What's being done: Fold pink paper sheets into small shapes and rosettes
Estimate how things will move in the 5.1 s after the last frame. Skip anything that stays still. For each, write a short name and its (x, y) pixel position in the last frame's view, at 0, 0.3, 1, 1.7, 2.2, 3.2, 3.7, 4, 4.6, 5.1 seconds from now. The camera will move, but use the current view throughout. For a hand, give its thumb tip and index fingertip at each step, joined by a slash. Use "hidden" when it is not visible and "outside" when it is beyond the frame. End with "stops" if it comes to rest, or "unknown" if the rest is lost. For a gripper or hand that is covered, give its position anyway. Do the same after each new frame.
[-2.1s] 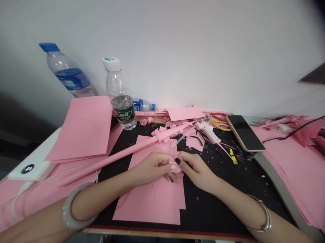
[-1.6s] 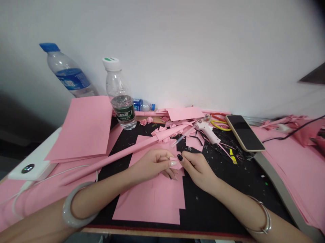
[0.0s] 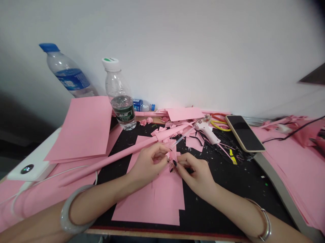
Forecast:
left hand: (167, 157)/(171, 154) (169, 157)/(172, 160) (172, 153)/(170, 166) (172, 157)/(170, 168) (170, 157)/(167, 171) (173, 155)/(168, 168) (174, 159)/(172, 164) (175, 159)/(172, 166) (174, 156)/(167, 170) (172, 157)/(165, 170)
right hand: (179, 164)/(177, 166) (178, 163)/(177, 166) (177, 158)/(175, 160) (177, 158)/(175, 160) (176, 159)/(177, 162) (176, 159)/(178, 162) (178, 155)/(180, 158) (178, 156)/(179, 159) (175, 161)/(178, 163) (174, 163)/(177, 165)

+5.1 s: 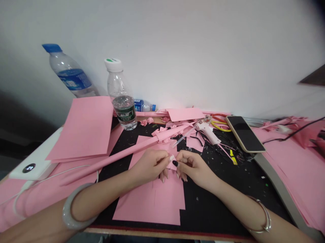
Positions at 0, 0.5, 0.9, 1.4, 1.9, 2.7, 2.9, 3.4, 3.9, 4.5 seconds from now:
small folded pink paper piece: (172, 163) (170, 154) (173, 166) (175, 155) (174, 157) (175, 157) (176, 158) (174, 159) (172, 158) (175, 160)
left hand: (173, 157)/(166, 170) (168, 150)/(165, 163) (173, 159)/(168, 173) (172, 153)/(171, 158) (170, 157)/(170, 168) (177, 158)/(181, 164) (178, 159)/(180, 168) (178, 159)/(180, 168) (174, 153)/(178, 158) (176, 158)/(180, 166)
right hand: (175, 163)/(178, 165) (180, 158)/(183, 160) (173, 173)/(181, 175) (180, 157)/(183, 168) (178, 160)/(176, 154) (184, 156)/(177, 153) (183, 157)/(177, 155) (182, 159)/(177, 159) (182, 168)/(172, 155) (181, 155)/(182, 163)

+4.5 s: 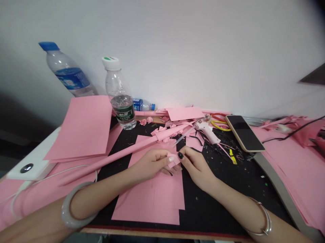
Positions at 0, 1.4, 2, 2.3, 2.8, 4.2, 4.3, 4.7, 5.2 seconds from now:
left hand: (175, 158)/(180, 165) (174, 158)/(180, 154) (169, 157)/(177, 150) (170, 157)/(179, 153) (173, 155)/(177, 152) (174, 161)/(167, 176) (174, 160)/(167, 176) (178, 166)/(172, 175) (175, 157)/(177, 163)
right hand: (180, 154)/(181, 162) (181, 162)/(186, 171) (179, 164)/(186, 172) (178, 165)/(185, 174) (178, 160)/(178, 167) (177, 162)/(177, 172) (177, 161)/(178, 172) (178, 161)/(184, 172) (176, 164)/(176, 153)

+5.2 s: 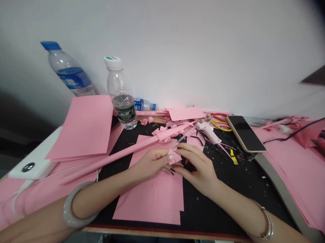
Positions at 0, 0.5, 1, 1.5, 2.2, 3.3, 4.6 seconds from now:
small folded pink paper piece: (174, 157) (175, 158) (174, 162) (176, 165) (176, 163) (177, 163) (176, 155)
left hand: (176, 157)/(178, 163) (178, 160)/(183, 162) (177, 158)/(180, 166) (179, 162)/(180, 172) (179, 162)/(183, 171) (178, 162)/(180, 170) (176, 157)/(178, 158)
right hand: (177, 164)/(177, 153) (182, 160)/(181, 163) (181, 158)/(184, 164) (182, 158)/(185, 162) (182, 155)/(184, 160) (182, 156)/(185, 166) (181, 162)/(182, 166)

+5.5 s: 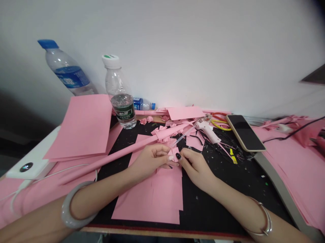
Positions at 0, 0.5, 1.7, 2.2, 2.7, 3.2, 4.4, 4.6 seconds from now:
small folded pink paper piece: (174, 155) (175, 154) (173, 157) (173, 158) (173, 160) (174, 162) (176, 163) (176, 161)
left hand: (175, 157)/(174, 155) (175, 155)/(175, 151) (176, 157)/(175, 153) (175, 158)/(177, 152) (177, 163)/(177, 159) (176, 160)/(176, 161) (177, 160)/(178, 161) (177, 160)/(179, 161)
right hand: (180, 156)/(185, 166) (182, 156)/(185, 166) (179, 158)/(177, 159) (180, 156)/(181, 159) (180, 157)/(182, 160) (181, 155)/(182, 158) (181, 153)/(184, 163) (183, 154)/(182, 155)

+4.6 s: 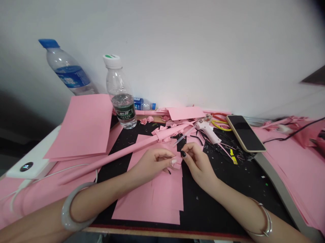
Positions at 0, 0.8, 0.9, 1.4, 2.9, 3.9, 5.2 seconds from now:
left hand: (177, 160)/(180, 161) (175, 155)/(174, 156) (175, 155)/(174, 156) (175, 156)/(173, 157) (176, 160)/(173, 157) (177, 161)/(176, 156) (176, 162)/(176, 164)
right hand: (183, 154)/(183, 155) (182, 156)/(184, 160) (181, 156)/(184, 160) (181, 157)/(186, 163) (179, 157)/(185, 166) (181, 156)/(182, 163) (182, 158)/(179, 155)

